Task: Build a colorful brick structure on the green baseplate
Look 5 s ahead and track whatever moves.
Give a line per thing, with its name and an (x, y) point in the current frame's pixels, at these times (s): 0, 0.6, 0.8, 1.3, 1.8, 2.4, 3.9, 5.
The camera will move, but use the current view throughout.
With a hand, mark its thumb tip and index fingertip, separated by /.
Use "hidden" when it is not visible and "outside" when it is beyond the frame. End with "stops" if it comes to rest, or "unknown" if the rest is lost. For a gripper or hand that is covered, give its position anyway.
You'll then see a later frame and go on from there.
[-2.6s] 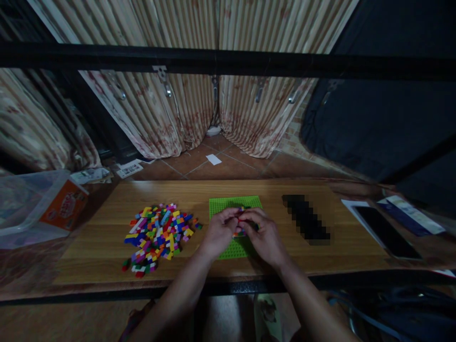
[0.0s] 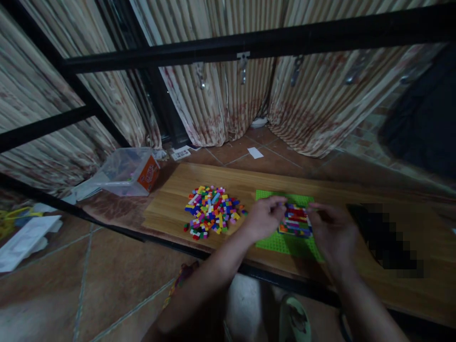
left hand: (283, 208)/(289, 201) (168, 170)/(168, 170) (158, 171)/(159, 171) (156, 172)/(158, 171) (164, 172)/(167, 171) (170, 172)/(172, 170) (279, 211)/(282, 211) (286, 219)/(290, 215)
right hand: (307, 210)/(305, 208) (191, 244)/(185, 234) (181, 240)/(178, 232) (205, 222)/(200, 220) (225, 193)/(220, 192) (223, 195)/(220, 195) (317, 211)/(307, 211) (300, 206)/(302, 203)

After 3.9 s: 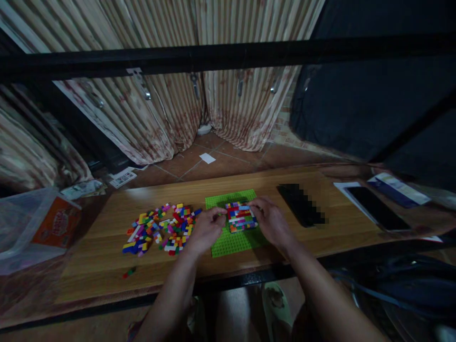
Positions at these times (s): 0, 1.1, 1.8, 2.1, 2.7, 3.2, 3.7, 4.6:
left hand: (225, 217)/(230, 215) (233, 221)/(237, 215) (228, 219)/(230, 217) (226, 220)/(225, 218) (224, 220)/(229, 218) (228, 217)/(230, 214) stops
right hand: (254, 206)/(248, 208) (244, 204)/(246, 200) (243, 205)/(245, 200) (247, 200)/(248, 198) (237, 206)/(245, 198) stops

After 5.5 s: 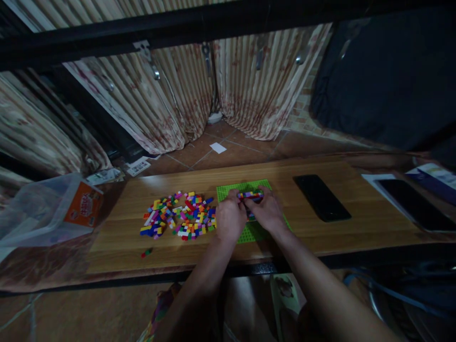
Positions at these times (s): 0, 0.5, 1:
left hand: (239, 203)/(241, 193) (229, 201)/(230, 193) (204, 203)/(207, 203)

